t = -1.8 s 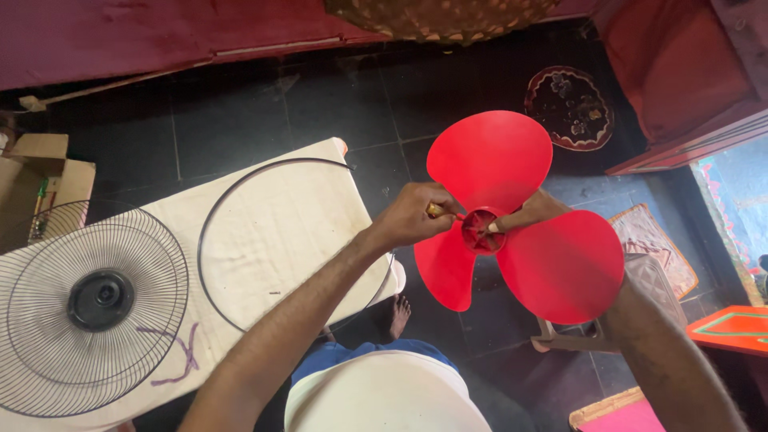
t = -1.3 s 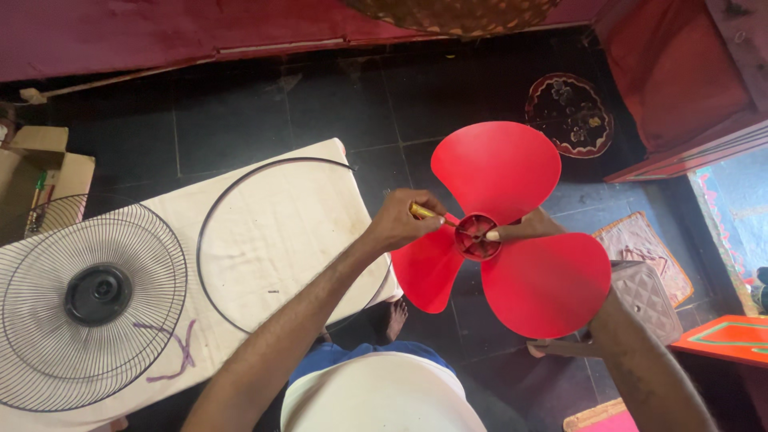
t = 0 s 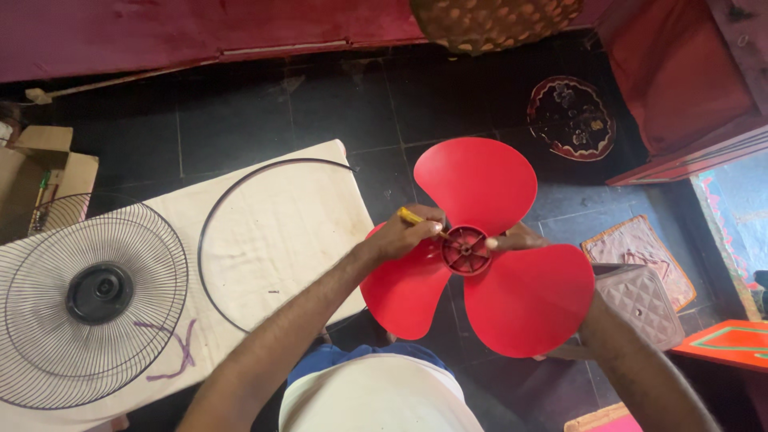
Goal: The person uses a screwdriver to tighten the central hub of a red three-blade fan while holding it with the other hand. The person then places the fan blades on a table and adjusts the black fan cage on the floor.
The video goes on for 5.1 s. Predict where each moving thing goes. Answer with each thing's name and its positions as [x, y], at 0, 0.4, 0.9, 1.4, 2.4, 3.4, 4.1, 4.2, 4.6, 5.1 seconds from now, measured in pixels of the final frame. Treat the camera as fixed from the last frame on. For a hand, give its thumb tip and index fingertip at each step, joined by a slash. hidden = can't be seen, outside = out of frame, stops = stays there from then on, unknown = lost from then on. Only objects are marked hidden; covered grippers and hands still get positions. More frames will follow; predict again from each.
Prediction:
red three-blade fan propeller: [466, 250] [458, 242] [457, 231] [464, 215] [473, 213] [473, 221] [473, 220] [471, 224] stops
yellow-handled screwdriver: [420, 223] [408, 222] [411, 214] [415, 203] [429, 204] [429, 233] [430, 231] [429, 236] [429, 235] [436, 232]
left hand: [435, 228]/[431, 235] [427, 221]/[430, 230] [426, 212]/[432, 222] [432, 198]/[438, 210] [442, 206]/[441, 201] [436, 238]/[442, 226] [439, 238]/[444, 223] [442, 238]/[444, 228] [439, 240]/[443, 229] [444, 241]/[452, 231]
right hand: [498, 256]/[471, 241] [520, 203]/[525, 200] [448, 274]/[465, 195] [458, 241]/[465, 181] [470, 237]/[477, 184] [482, 241]/[467, 192] [477, 242]/[469, 191] [469, 246]/[467, 191] [473, 246]/[468, 195] [471, 247]/[468, 200]

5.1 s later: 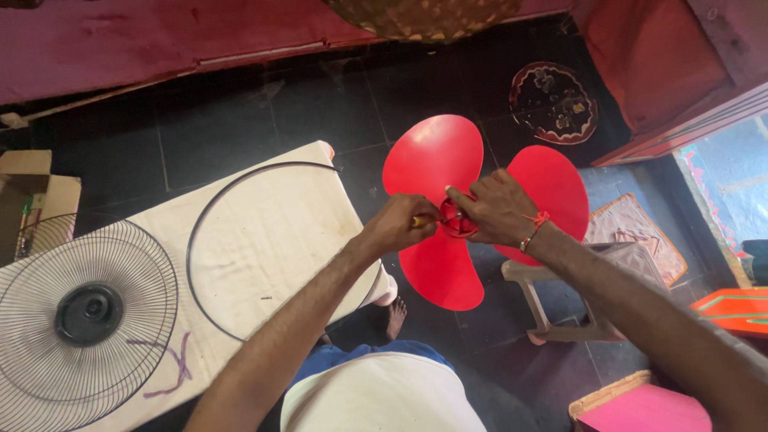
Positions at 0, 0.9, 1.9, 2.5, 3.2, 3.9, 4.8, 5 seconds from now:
yellow-handled screwdriver: [424, 221] [426, 211] [386, 207] [392, 213] [419, 219] [419, 221] [420, 208] [418, 212]
left hand: [432, 229]/[440, 219] [421, 226]/[423, 224] [394, 199]/[400, 201] [405, 210]/[406, 208] [428, 222]/[431, 206] [427, 221]/[430, 211] [421, 217]/[427, 211] [427, 216]/[432, 206]

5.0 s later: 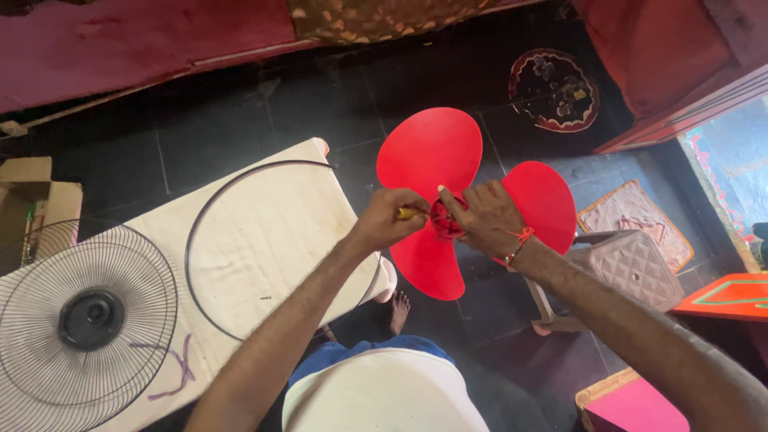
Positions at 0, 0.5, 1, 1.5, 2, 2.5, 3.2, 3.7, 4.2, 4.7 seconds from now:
yellow-handled screwdriver: [413, 214] [413, 220] [406, 228] [410, 241] [411, 237] [406, 217] [414, 223] [417, 225] [418, 216] [419, 212]
left hand: [423, 217]/[428, 207] [421, 224]/[423, 211] [417, 228]/[416, 218] [421, 237]/[418, 229] [423, 230]/[421, 224] [420, 218]/[417, 216] [427, 220]/[422, 216] [428, 219]/[424, 214] [429, 211]/[426, 204] [428, 210]/[425, 200]

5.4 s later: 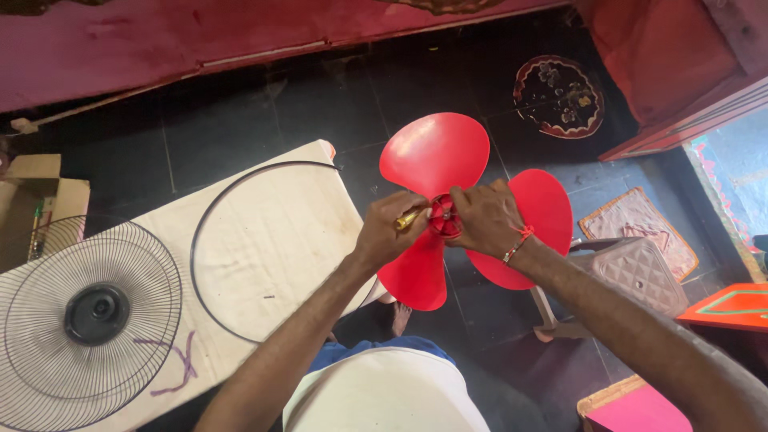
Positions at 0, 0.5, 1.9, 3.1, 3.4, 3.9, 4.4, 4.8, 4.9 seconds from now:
left hand: [426, 214]/[426, 203] [428, 214]/[424, 206] [416, 221]/[417, 208] stops
right hand: [440, 242]/[455, 198] [446, 244]/[455, 200] [441, 242]/[452, 197] [456, 244]/[461, 208] [454, 245]/[459, 208] [456, 250]/[452, 209] [461, 251]/[459, 210] [456, 252]/[453, 211] [454, 250]/[454, 210]

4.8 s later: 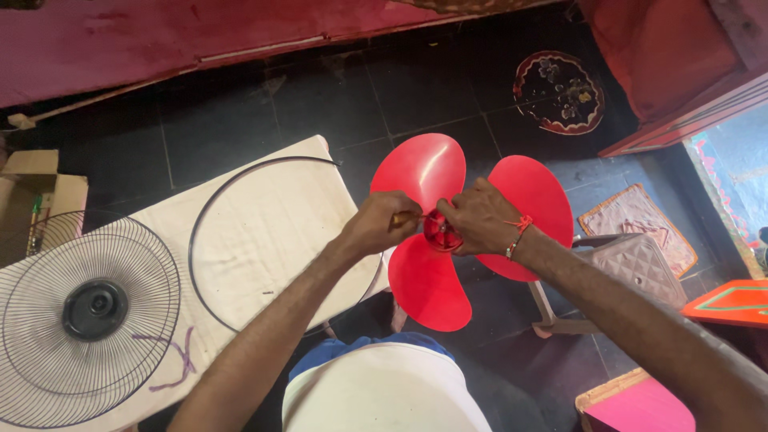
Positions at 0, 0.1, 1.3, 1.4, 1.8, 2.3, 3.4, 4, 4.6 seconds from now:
red three-blade fan propeller: [443, 228] [442, 225] [444, 217] [447, 213] [446, 215] [446, 214] [443, 219] [439, 225] [436, 225]
yellow-handled screwdriver: [407, 217] [407, 215] [392, 227] [386, 221] [369, 217] [400, 224] [413, 207] [412, 206] [417, 210]
left hand: [414, 223]/[419, 212] [416, 222]/[420, 211] [405, 223]/[405, 222] [397, 214]/[400, 221] [379, 203]/[384, 215] [416, 219]/[414, 206] [430, 209]/[429, 204] [423, 208]/[420, 209] [424, 213]/[417, 212]
right hand: [455, 250]/[451, 209] [453, 248]/[453, 208] [440, 242]/[452, 192] [443, 238]/[456, 192] [439, 239]/[452, 188] [442, 240]/[458, 197] [442, 248]/[456, 207] [438, 248]/[450, 210] [435, 247]/[446, 211]

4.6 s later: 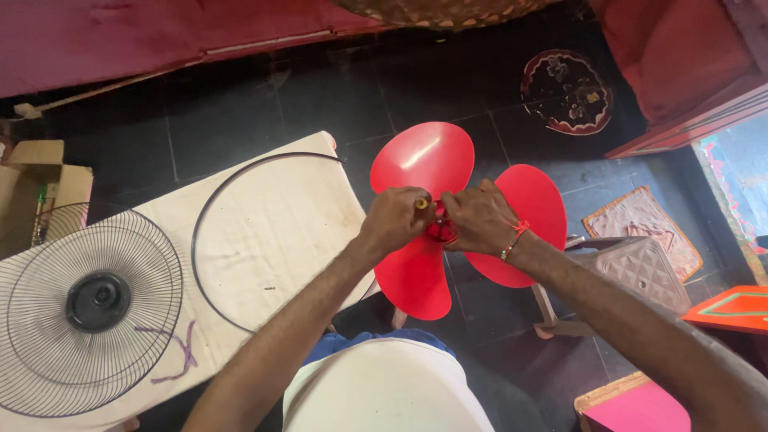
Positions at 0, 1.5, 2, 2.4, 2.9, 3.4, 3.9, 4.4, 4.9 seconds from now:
red three-blade fan propeller: [442, 221] [445, 195] [442, 198] [442, 201] [444, 201] [444, 206] [442, 202] stops
yellow-handled screwdriver: [424, 205] [417, 180] [418, 187] [408, 184] [401, 193] [416, 204] [413, 197] [398, 200] [383, 203]
left hand: [431, 208]/[424, 207] [431, 178]/[427, 175] [433, 183]/[428, 181] [422, 182]/[420, 182] [415, 186]/[414, 185] [427, 199]/[422, 198] [426, 192]/[420, 193] [411, 195]/[408, 197] [394, 193]/[397, 194]
right hand: [441, 243]/[452, 207] [441, 230]/[455, 174] [436, 230]/[454, 180] [435, 229]/[452, 182] [438, 230]/[456, 183] [440, 231]/[453, 191] [437, 230]/[451, 185] [437, 230]/[451, 179] [434, 227]/[453, 176]

